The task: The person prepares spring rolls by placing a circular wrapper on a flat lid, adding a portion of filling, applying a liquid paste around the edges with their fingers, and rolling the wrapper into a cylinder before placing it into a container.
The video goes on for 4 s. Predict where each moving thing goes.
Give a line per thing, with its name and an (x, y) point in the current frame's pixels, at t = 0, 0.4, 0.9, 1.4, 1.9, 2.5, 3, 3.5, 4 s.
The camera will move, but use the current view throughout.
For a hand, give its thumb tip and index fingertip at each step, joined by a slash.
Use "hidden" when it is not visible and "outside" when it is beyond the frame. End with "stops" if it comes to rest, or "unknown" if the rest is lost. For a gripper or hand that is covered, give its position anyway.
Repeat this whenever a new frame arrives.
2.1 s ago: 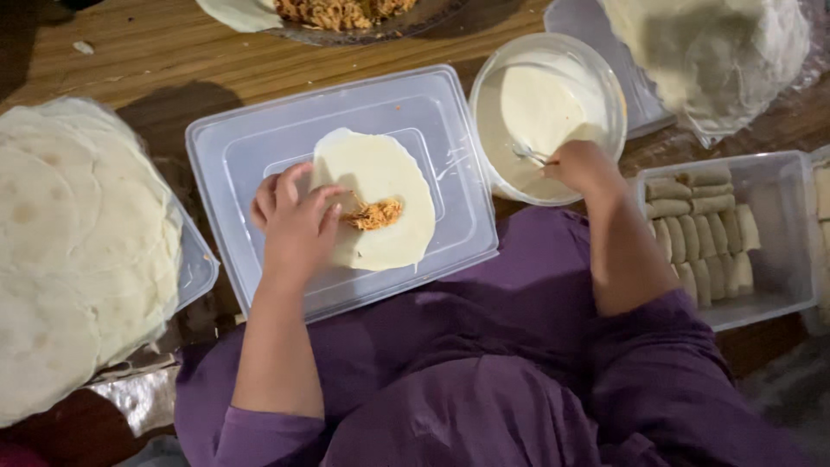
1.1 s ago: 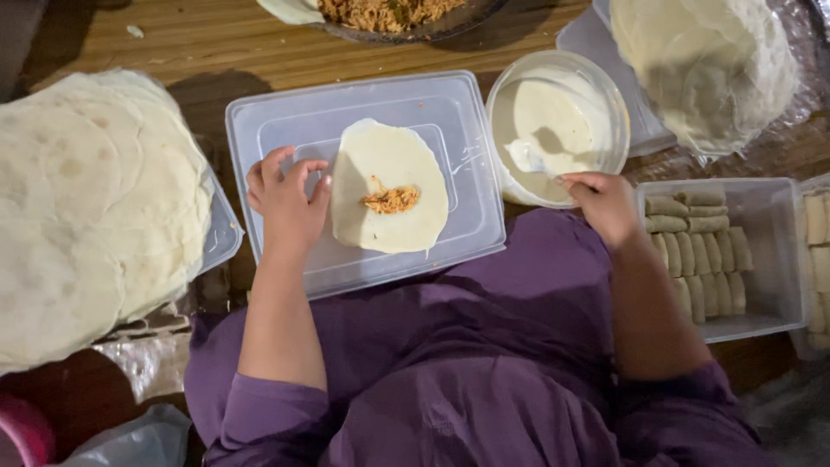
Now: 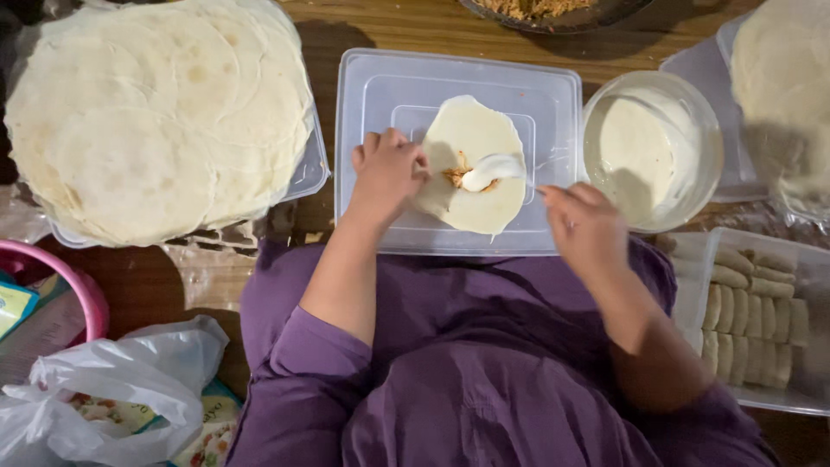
metal spoon: (508, 174) (655, 168) (637, 199) stops
thin pale spring roll wrapper: (473, 162) (473, 162) (473, 155) (472, 145) (469, 146) (484, 150) (474, 148) stops
left hand: (426, 181)/(420, 171) (444, 224)/(441, 222) (449, 196)/(449, 192) (445, 172)/(441, 169) (410, 191)/(413, 185) (467, 199)/(473, 178) (465, 200)/(467, 173) (473, 205)/(485, 176) (466, 193)/(464, 171)
right hand: (553, 201)/(541, 193) (674, 201)/(669, 188) (499, 216)/(503, 206) (463, 191)/(461, 167) (451, 198)/(443, 179) (519, 180)/(519, 174) (485, 183)/(485, 176) (498, 131)/(510, 130) (479, 189)/(485, 165)

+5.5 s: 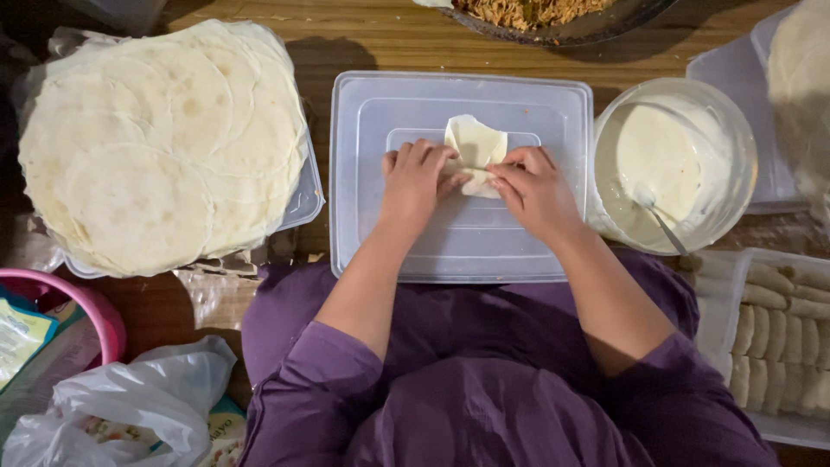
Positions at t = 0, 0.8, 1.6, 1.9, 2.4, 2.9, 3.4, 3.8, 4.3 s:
thin pale spring roll wrapper: (476, 160) (474, 138) (476, 137) (477, 124) (528, 243) (680, 347) outside (748, 380) hidden
left hand: (463, 183)/(453, 165) (455, 165)/(458, 144) (448, 135)/(447, 119) (453, 138)/(452, 119) (482, 194)/(550, 208) (629, 379)/(673, 306) (550, 332)/(542, 294) (500, 323)/(494, 299) (416, 299)/(416, 281)
right hand: (492, 183)/(493, 172) (491, 163)/(483, 143) (502, 135)/(499, 127) (495, 141)/(494, 116) (553, 221)/(558, 183) (669, 371)/(683, 313) outside (736, 389)/(752, 382) (725, 392)/(729, 378)

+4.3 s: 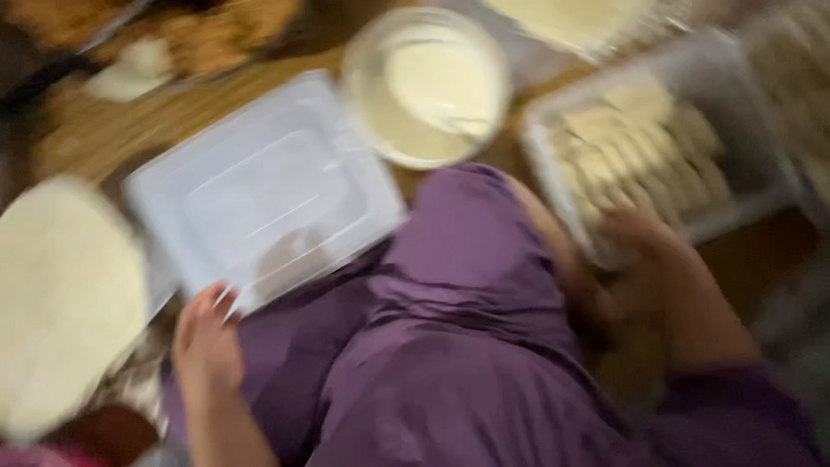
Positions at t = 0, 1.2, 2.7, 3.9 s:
thin pale spring roll wrapper: hidden hidden (276, 320) (279, 200)
left hand: (203, 310)/(202, 298) outside (166, 360)/(160, 351) (285, 301)/(266, 265)
right hand: (604, 231)/(607, 217) (364, 199)/(356, 186) (222, 339)/(228, 318) (317, 244)/(299, 230)

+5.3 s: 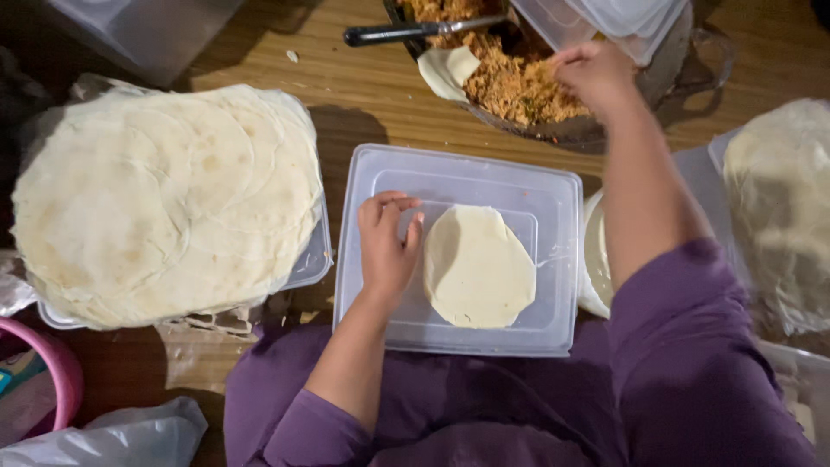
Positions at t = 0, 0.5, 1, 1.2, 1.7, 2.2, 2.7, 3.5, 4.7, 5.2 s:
metal spoon: (642, 300) (642, 300) (642, 300) (642, 300) (642, 300) (642, 300) (642, 300) (652, 281) (527, 281) (635, 298)
portion of orange shredded filling: hidden (530, 76) (482, 296) (499, 295) (510, 289) (501, 290) (502, 298) (532, 294) (502, 316) (502, 316)
left hand: (416, 214)/(414, 209) (418, 213)/(416, 205) (447, 243)/(442, 238) (477, 292)/(473, 265) (489, 295)/(489, 275) (478, 286)/(468, 280) (474, 295)/(465, 283) (488, 292)/(481, 275) (446, 274)/(446, 262) (494, 292)/(502, 299)
right hand: (559, 73)/(550, 70) (537, 83)/(538, 79) (485, 282)/(488, 269) (502, 281)/(499, 263) (523, 304)/(524, 291) (600, 200)/(602, 185) (509, 298)/(502, 286) (672, 292)/(676, 298) (584, 327)/(573, 316) (649, 316)/(648, 301)

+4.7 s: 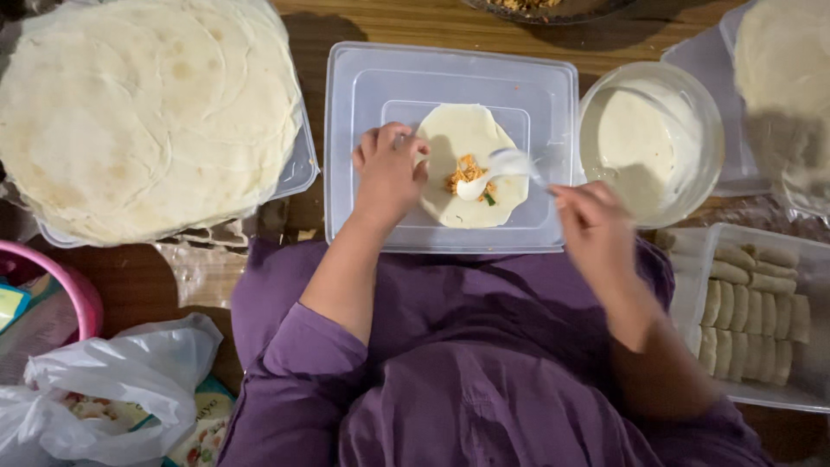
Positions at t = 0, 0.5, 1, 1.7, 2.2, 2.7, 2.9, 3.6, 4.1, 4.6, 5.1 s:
metal spoon: (508, 171) (624, 188) (630, 192) stops
thin pale spring roll wrapper: (471, 165) (471, 165) (467, 165) (465, 161) (461, 149) (460, 152) (463, 149) (476, 155) (479, 149) (465, 152) (464, 152)
left hand: (425, 168)/(424, 156) (469, 172)/(480, 185) (445, 228)/(438, 218) (450, 224)/(442, 209) (436, 172)/(432, 160) (413, 182)/(401, 179) (416, 179)/(409, 178) (473, 203)/(469, 175) (489, 197)/(485, 162) (437, 145)/(432, 138) (461, 209)/(461, 176)
right hand: (562, 202)/(550, 191) (634, 197)/(634, 183) (495, 224)/(497, 220) (481, 213)/(484, 213) (465, 186)/(464, 180) (445, 200)/(446, 180) (449, 200)/(445, 189) (521, 190)/(523, 181) (523, 189)/(524, 184) (482, 186)/(480, 183) (475, 198)/(480, 171)

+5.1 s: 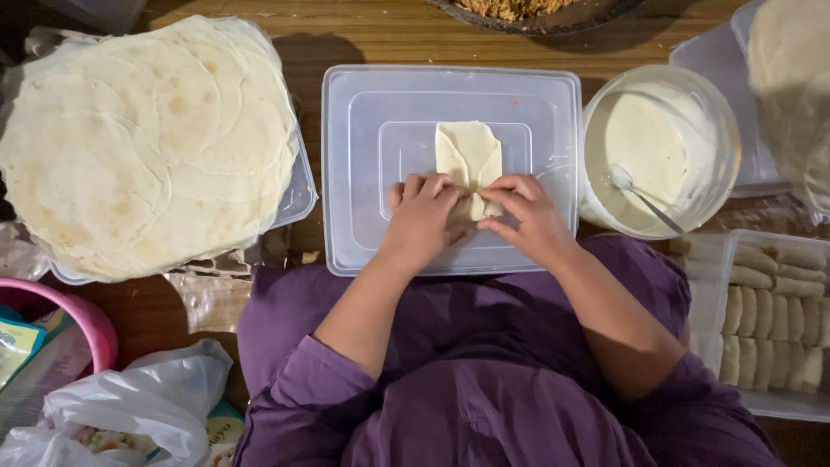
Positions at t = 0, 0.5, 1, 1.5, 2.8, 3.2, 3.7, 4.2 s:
thin pale spring roll wrapper: (468, 171) (468, 168) (467, 167) (467, 170) (464, 141) (465, 179) (474, 160) (490, 161)
left hand: (466, 233)/(465, 199) (463, 223)/(461, 201) (476, 238)/(481, 208) (460, 221)/(459, 200) (453, 165)/(452, 143) (446, 208)/(445, 183) (443, 162)/(446, 150) (472, 181)/(484, 157)
right hand: (480, 223)/(484, 196) (482, 212)/(482, 193) (499, 158)/(503, 153) (475, 221)/(479, 198) (479, 158)/(475, 140) (480, 204)/(479, 177) (494, 156)/(489, 149) (491, 160)/(498, 131)

